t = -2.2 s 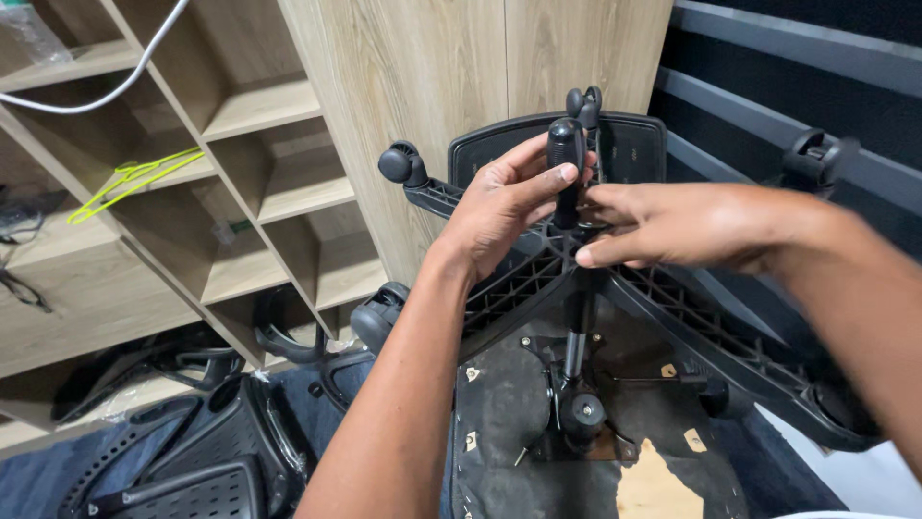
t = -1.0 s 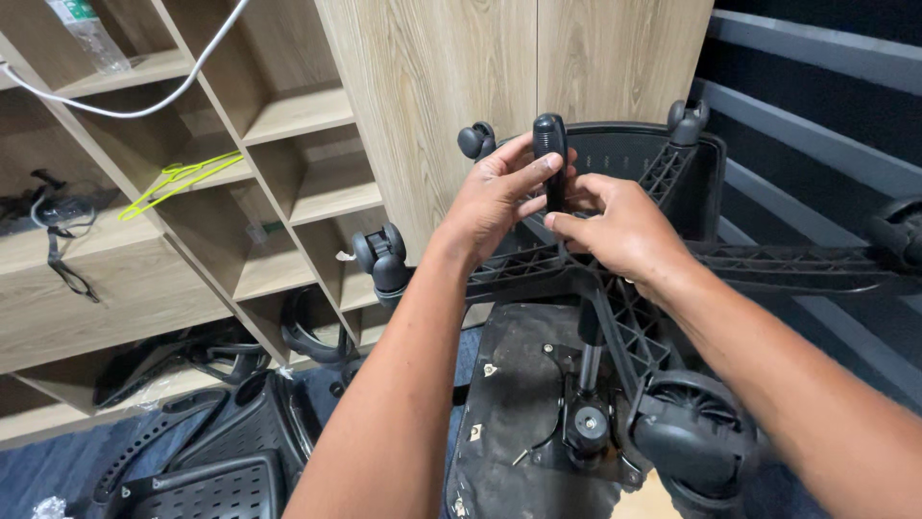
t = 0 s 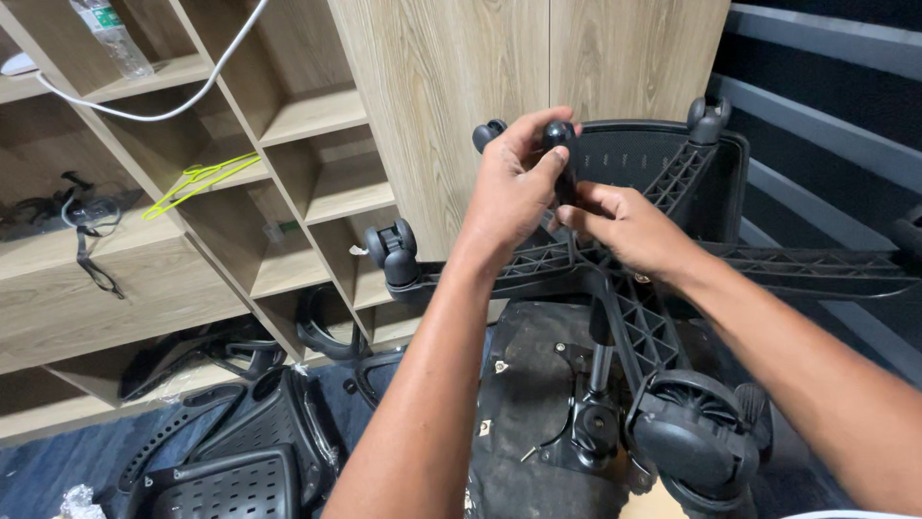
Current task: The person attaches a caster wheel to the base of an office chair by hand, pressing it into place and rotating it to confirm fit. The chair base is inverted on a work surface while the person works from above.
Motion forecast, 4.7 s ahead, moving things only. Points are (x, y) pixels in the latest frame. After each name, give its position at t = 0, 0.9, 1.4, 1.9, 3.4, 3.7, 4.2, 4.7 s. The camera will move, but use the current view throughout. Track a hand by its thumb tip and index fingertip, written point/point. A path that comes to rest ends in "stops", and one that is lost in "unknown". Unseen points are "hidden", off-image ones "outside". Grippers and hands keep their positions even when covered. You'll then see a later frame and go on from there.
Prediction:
black-handled screwdriver: (563, 176) (556, 179) (559, 178) (567, 177) (550, 188) (548, 184) (540, 194) (541, 203)
left hand: (564, 152)/(568, 118) (574, 140)/(553, 119) (557, 138)/(560, 108) (577, 142)/(552, 132) (579, 154)/(560, 154) (564, 151)/(560, 138) (550, 155)/(545, 135) (544, 166)/(553, 135)
right hand: (561, 211)/(554, 215) (560, 222)/(557, 203) (568, 217)/(557, 196) (562, 226)/(567, 207) (563, 246)/(562, 229) (563, 244)/(556, 236) (562, 252)/(554, 245) (563, 258)/(555, 251)

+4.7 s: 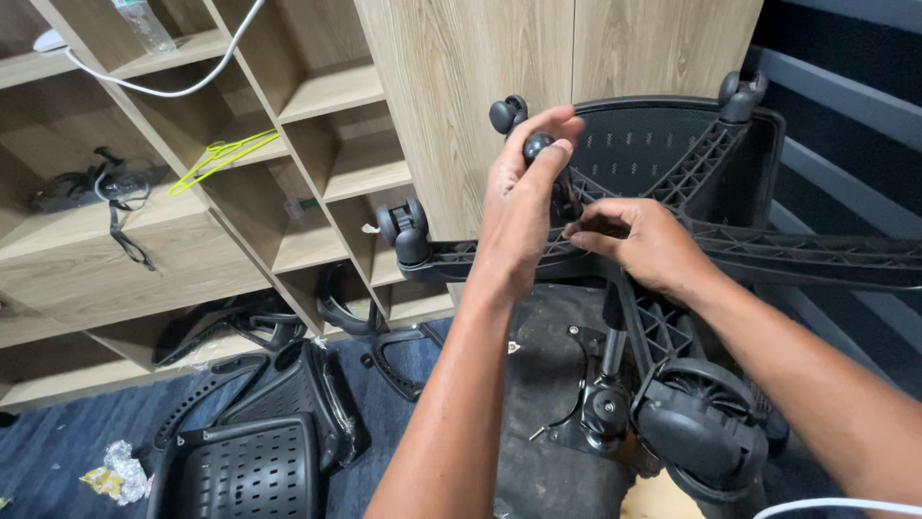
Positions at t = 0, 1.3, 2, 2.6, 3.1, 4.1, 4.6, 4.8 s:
black-handled screwdriver: (555, 185) (520, 197) (516, 201) (520, 197) (511, 204) (520, 207) (529, 197) (520, 205)
left hand: (558, 145)/(568, 112) (517, 145)/(515, 150) (508, 172)/(495, 134) (516, 167)/(494, 126) (502, 160)/(466, 192) (515, 181)/(507, 182) (522, 172)/(476, 195) (521, 183)/(502, 138)
right hand: (577, 241)/(570, 235) (569, 246)/(563, 233) (576, 242)/(563, 232) (578, 242)/(564, 236) (573, 249)/(561, 235) (569, 238)/(562, 231) (565, 235)/(553, 204) (556, 235)/(536, 213)

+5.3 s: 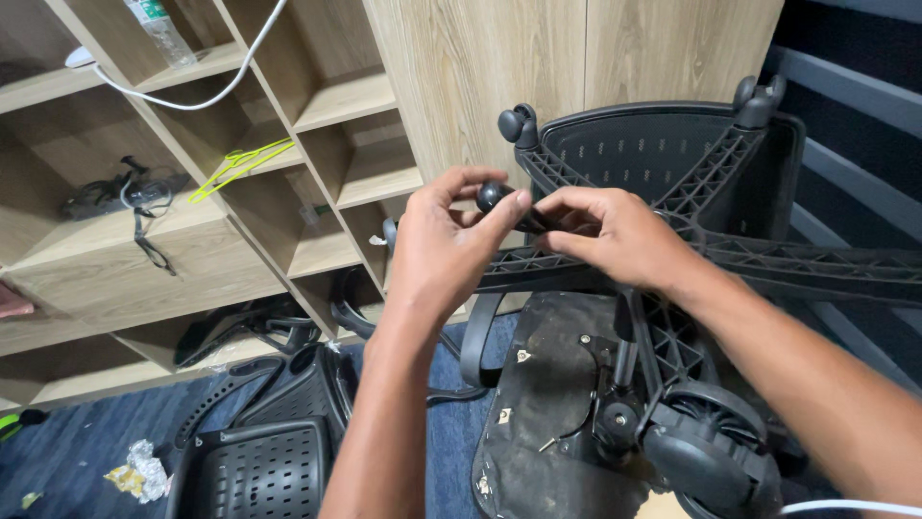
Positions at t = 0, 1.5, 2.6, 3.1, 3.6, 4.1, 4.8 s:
black-handled screwdriver: (521, 212) (515, 218) (508, 224) (503, 216) (536, 112) (560, 167) (580, 188)
left hand: (519, 201)/(503, 178) (516, 197)/(480, 221) (508, 211)/(476, 228) (510, 225)/(482, 216) (516, 212)/(502, 185) (520, 211)/(519, 192) (551, 231)/(556, 188)
right hand: (547, 243)/(531, 222) (519, 245)/(506, 215) (526, 254)/(509, 219) (522, 243)/(500, 219) (521, 141)/(519, 117) (595, 118)/(590, 122) (607, 170)/(606, 147)

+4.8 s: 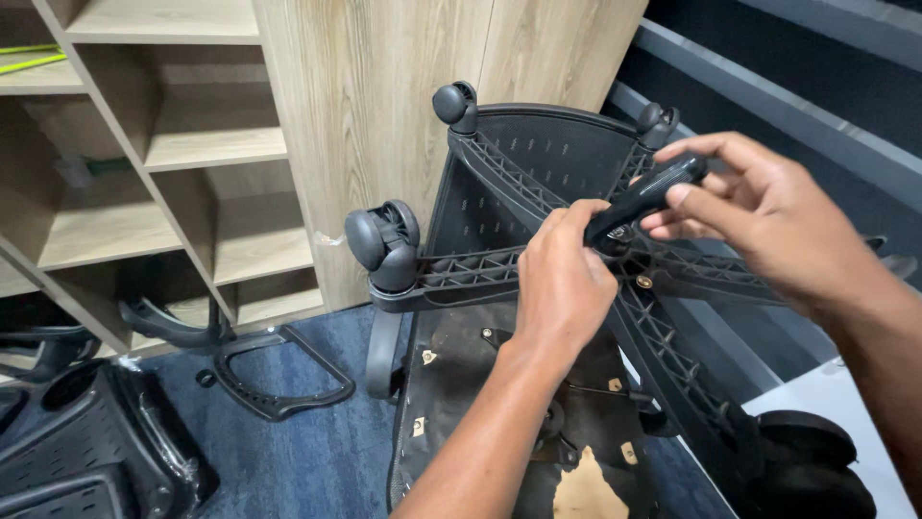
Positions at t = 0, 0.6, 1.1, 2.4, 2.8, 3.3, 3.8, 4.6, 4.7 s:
black-handled screwdriver: (634, 205) (638, 195) (738, 156) (736, 199) (728, 195) (727, 199) (733, 202) (730, 202) (743, 197)
black five-legged chair base with casters: (611, 248) (604, 245) (639, 247) (636, 231) (645, 228) stops
left hand: (587, 250)/(601, 201) (619, 243)/(602, 191) (714, 194)/(715, 150) (722, 226)/(700, 184) (732, 218)/(716, 174) (729, 234)/(712, 177) (735, 226)/(719, 177) (735, 223)/(721, 184) (737, 216)/(727, 183)
right hand: (684, 189)/(665, 161) (680, 165)/(658, 151) (785, 113)/(764, 118) (783, 186)/(763, 163) (763, 164)/(745, 195) (759, 174)/(748, 185) (757, 170)/(743, 195) (754, 174)/(750, 199) (766, 177)/(754, 160)

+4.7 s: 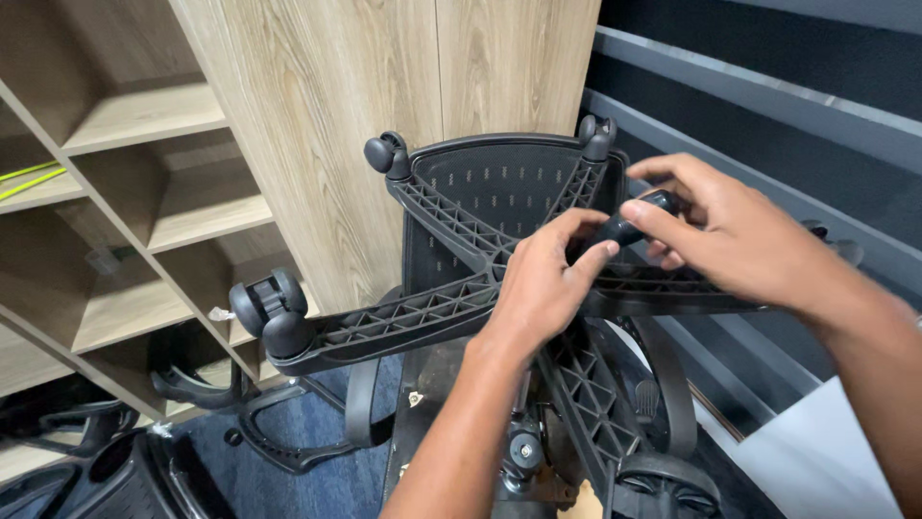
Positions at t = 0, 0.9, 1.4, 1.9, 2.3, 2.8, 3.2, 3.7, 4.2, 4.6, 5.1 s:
black-handled screwdriver: (619, 229) (627, 253) (619, 268) (630, 269) (630, 259) (640, 276) (648, 282) (645, 293) (639, 287) (636, 289) (633, 294)
left hand: (615, 249)/(604, 217) (616, 275)/(597, 243) (607, 287)/(596, 259) (619, 299)/(595, 256) (615, 299)/(597, 246) (619, 300)/(606, 270) (627, 303)/(614, 274) (633, 317)/(614, 282) (634, 314)/(611, 286) (628, 312)/(602, 278) (627, 318)/(603, 287)
right hand: (629, 210)/(632, 189) (646, 232)/(656, 250) (642, 256)/(653, 269) (660, 239)/(665, 278) (660, 256)/(646, 255) (669, 274)/(661, 274) (673, 303)/(663, 280) (665, 315)/(662, 291) (666, 310)/(665, 287) (673, 272)/(671, 314) (674, 280)/(668, 318)

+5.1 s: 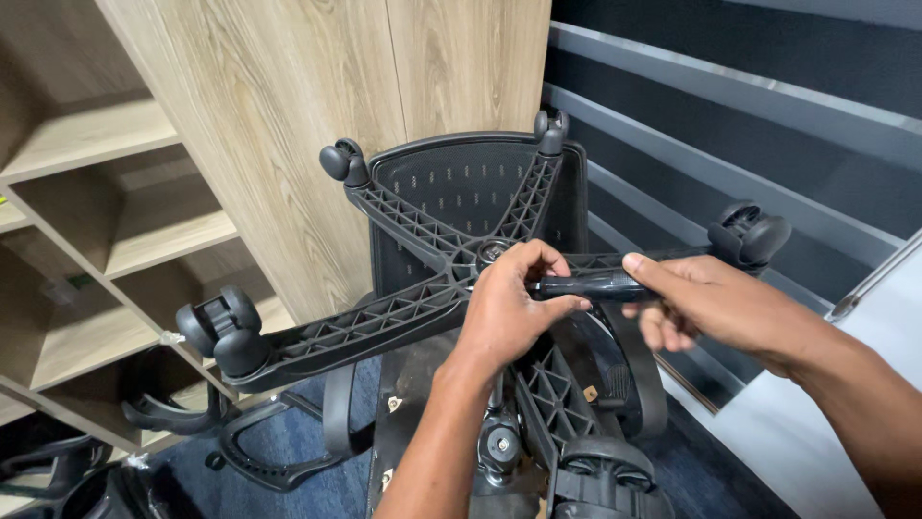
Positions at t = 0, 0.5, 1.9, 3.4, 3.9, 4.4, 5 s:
right hand: (628, 267)/(628, 305) (623, 251)/(617, 295) (633, 261)/(636, 295) (625, 269)/(629, 303) (626, 267)/(623, 304) (630, 276)/(621, 307) (627, 266)/(623, 283)

